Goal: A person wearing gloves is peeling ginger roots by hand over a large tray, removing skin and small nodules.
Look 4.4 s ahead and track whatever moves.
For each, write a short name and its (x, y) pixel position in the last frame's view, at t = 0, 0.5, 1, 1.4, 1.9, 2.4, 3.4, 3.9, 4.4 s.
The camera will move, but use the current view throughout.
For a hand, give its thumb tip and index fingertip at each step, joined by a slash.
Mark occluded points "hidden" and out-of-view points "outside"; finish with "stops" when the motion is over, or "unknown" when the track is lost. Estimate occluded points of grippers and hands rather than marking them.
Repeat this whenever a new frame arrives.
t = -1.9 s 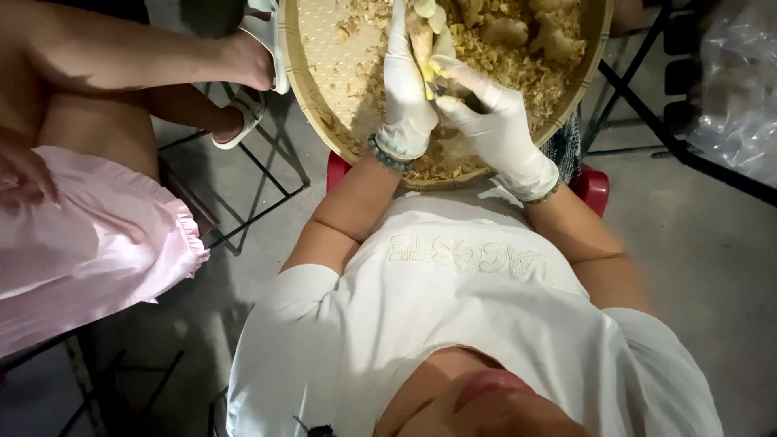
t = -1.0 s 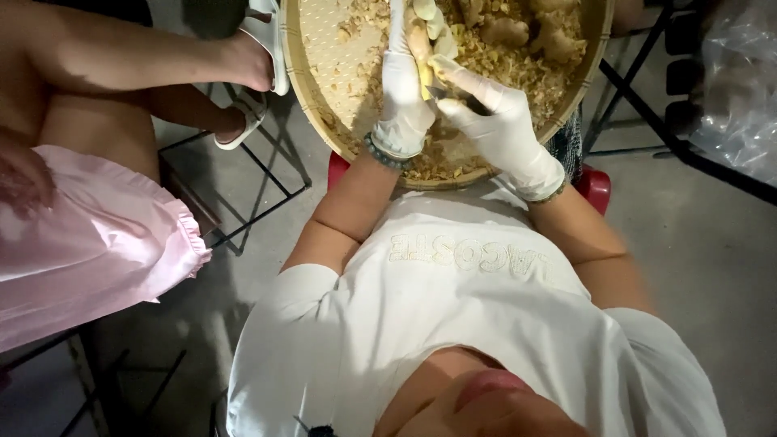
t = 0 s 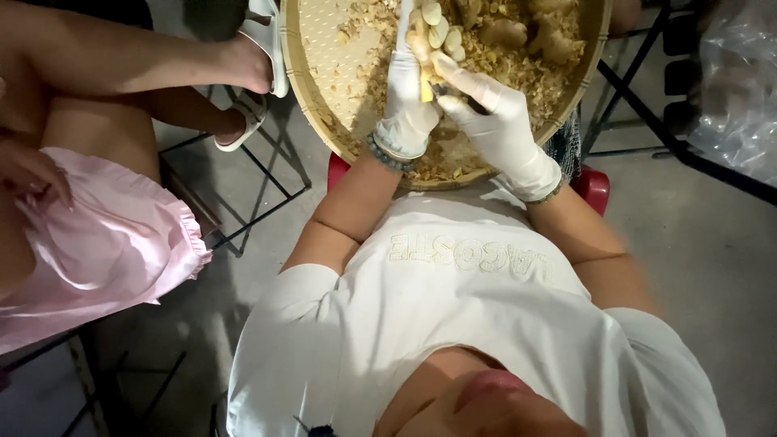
partly peeled ginger root: (421, 53) (423, 55) (420, 52) (431, 55) (411, 30) (423, 41) (423, 52) (436, 57) (430, 47)
small black-handled knife: (461, 96) (480, 81) (458, 99) (476, 83) (469, 66) (460, 83) (462, 87) (475, 85) (487, 64)
left hand: (442, 108)/(461, 97) (424, 38)/(432, 21) (394, 68)/outside (409, 37)/(432, 28) (381, 23)/outside (407, 46)/outside (407, 42)/outside (423, 14)/outside (404, 9)/(434, 25)
right hand: (439, 105)/(446, 68) (462, 77)/(458, 67) (436, 103)/(437, 69) (457, 80)/(449, 69) (469, 77)/(467, 29) (442, 87)/(442, 46) (445, 90)/(449, 43) (453, 80)/(463, 74) (475, 64)/(472, 26)

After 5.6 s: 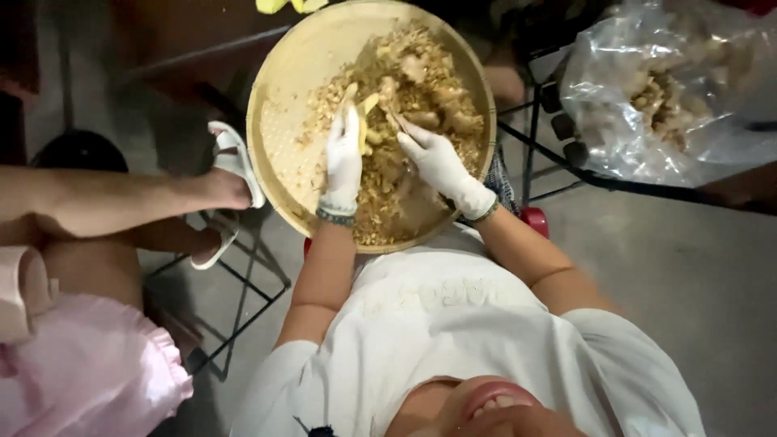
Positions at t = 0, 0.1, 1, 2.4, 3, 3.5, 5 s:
partly peeled ginger root: (359, 119) (360, 120) (352, 133) (374, 147) (363, 130) (352, 120) (357, 133)
small black-handled knife: (399, 129) (404, 136) (424, 178) (398, 159) (400, 140) (392, 138) (390, 129)
left hand: (344, 116)/(351, 89) (353, 110)/(349, 88) (346, 122)/(346, 101) (356, 128)/(367, 120) (348, 118)/(351, 96) (327, 112)/(340, 94) (337, 111)/(370, 101)
right hand: (398, 138)/(397, 120) (394, 133)/(397, 121) (396, 140)/(393, 148) (381, 156)/(389, 150) (383, 142)/(373, 120) (380, 140)/(370, 109) (371, 143)/(379, 134)

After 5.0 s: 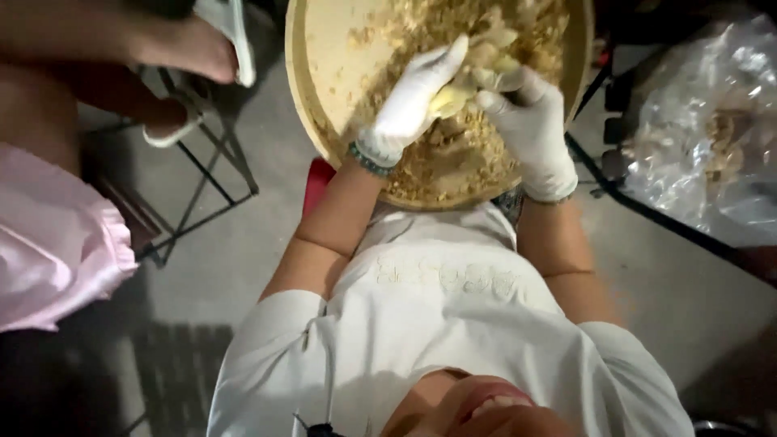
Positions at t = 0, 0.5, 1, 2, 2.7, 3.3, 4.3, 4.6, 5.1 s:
partly peeled ginger root: (464, 83) (456, 65) (469, 67) (468, 78) (459, 75) (447, 74) (471, 76) (460, 77) (441, 84)
small black-handled knife: (505, 92) (512, 86) (497, 108) (494, 112) (496, 100) (507, 94) (507, 92) (489, 112) (489, 112)
left hand: (459, 49)/(491, 46) (444, 53)/(451, 23) (451, 48)/(472, 19) (456, 46)/(481, 22) (451, 43)/(473, 21) (441, 38)/(453, 45) (441, 87)/(472, 27) (448, 58)/(473, 23) (412, 42)/(469, 45)
right hand: (475, 100)/(489, 94) (498, 86)/(503, 50) (485, 113)/(491, 78) (484, 115)/(490, 68) (484, 103)/(490, 64) (496, 91)/(501, 59) (514, 80)/(497, 57) (470, 117)/(481, 74) (470, 101)/(469, 90)

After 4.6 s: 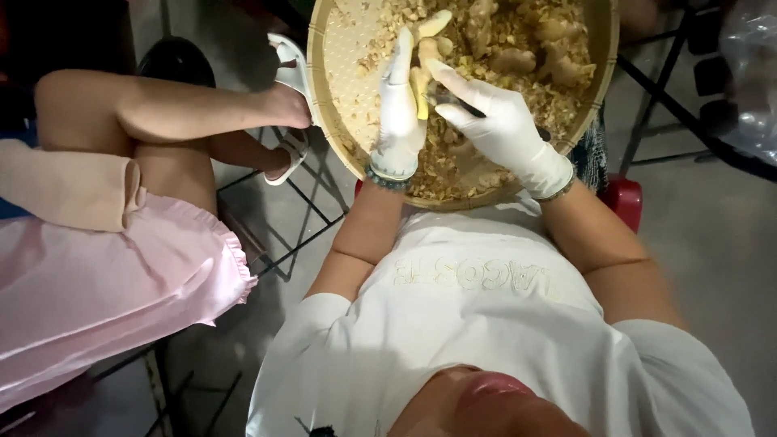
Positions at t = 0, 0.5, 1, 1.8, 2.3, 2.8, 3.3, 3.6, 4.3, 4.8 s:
partly peeled ginger root: (424, 75) (431, 79) (427, 84) (430, 83) (428, 81) (427, 85) (428, 89) (407, 88) (418, 93) (413, 91)
small black-handled knife: (459, 104) (466, 103) (460, 110) (460, 110) (460, 112) (461, 105) (478, 142) (467, 109) (461, 123) (458, 110)
left hand: (401, 62)/(431, 19) (395, 45)/(452, 35) (406, 37)/(451, 30) (398, 48)/(451, 29) (397, 45)/(446, 33) (395, 51)/(443, 33) (382, 61)/(438, 30) (360, 70)/(410, 38) (382, 83)/(428, 61) (365, 68)/(422, 44)
right hand: (443, 111)/(439, 70) (445, 95)/(441, 85) (438, 111)/(434, 86) (442, 100)/(436, 80) (442, 107)/(438, 90) (445, 109)/(438, 81) (457, 93)/(435, 80) (447, 116)/(452, 89) (437, 120)/(434, 108) (444, 115)/(440, 86)

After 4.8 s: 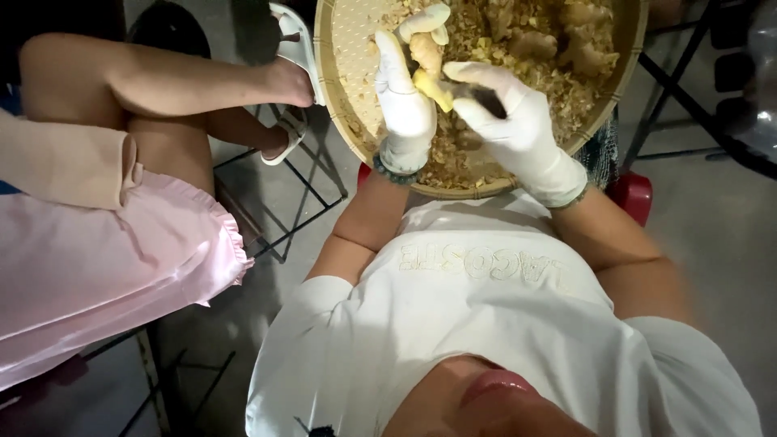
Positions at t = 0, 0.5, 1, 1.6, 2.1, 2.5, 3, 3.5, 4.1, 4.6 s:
partly peeled ginger root: (429, 70) (438, 71) (434, 71) (436, 63) (446, 70) (445, 61) (414, 41) (439, 57) (447, 62) (448, 62)
small black-handled knife: (475, 93) (479, 100) (475, 99) (489, 82) (490, 88) (488, 68) (496, 64) (478, 86) (490, 82) (485, 88)
left hand: (379, 43)/(441, 19) (394, 44)/(447, 23) (393, 30)/(454, 15) (387, 67)/(438, 5) (429, 25)/(454, 11) (407, 80)/(454, 18) (405, 19)/(416, 19) (418, 26)/(447, 40) (420, 41)/(467, 31) (439, 26)/(467, 16)
right hand: (458, 98)/(458, 67) (462, 88)/(468, 98) (458, 104)/(455, 76) (473, 86)/(473, 56) (464, 79)/(460, 67) (490, 73)/(487, 32) (490, 69)/(487, 26) (467, 90)/(464, 55) (475, 82)/(466, 61) (470, 82)/(464, 69)

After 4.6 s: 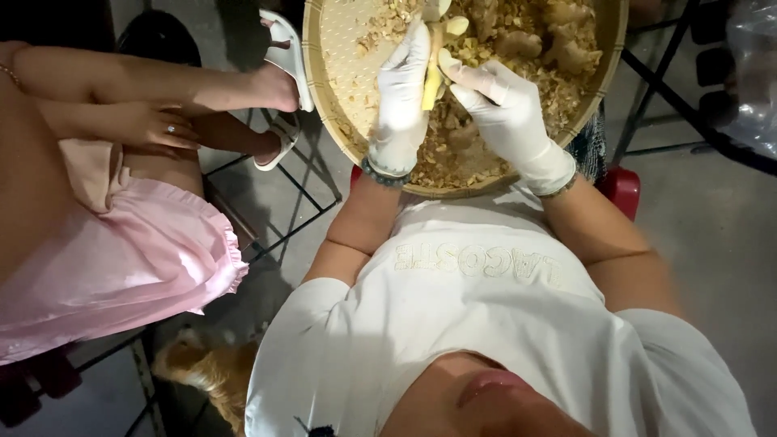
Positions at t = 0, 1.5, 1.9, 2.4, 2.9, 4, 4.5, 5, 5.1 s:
partly peeled ginger root: (433, 64) (429, 61) (436, 64) (433, 61) (430, 57) (416, 48) (428, 68) stops
small black-handled knife: (471, 89) (468, 83) (489, 108) (475, 78) (497, 72) (486, 67) (468, 77) (467, 84) (464, 82)
left hand: (423, 28)/(451, 19) (397, 24)/(444, 43) (409, 42)/(429, 57) (408, 30)/(450, 47) (409, 22)/(446, 13) (399, 14)/(421, 69) (422, 26)/(438, 58) (429, 32)/(458, 20) (435, 46)/(448, 29)
right hand: (456, 83)/(449, 70) (458, 89)/(451, 63) (473, 66)/(456, 51) (463, 86)/(455, 63) (488, 67)/(493, 14) (475, 74)/(468, 35) (465, 83)/(453, 44) (461, 89)/(453, 61) (459, 86)/(453, 59)

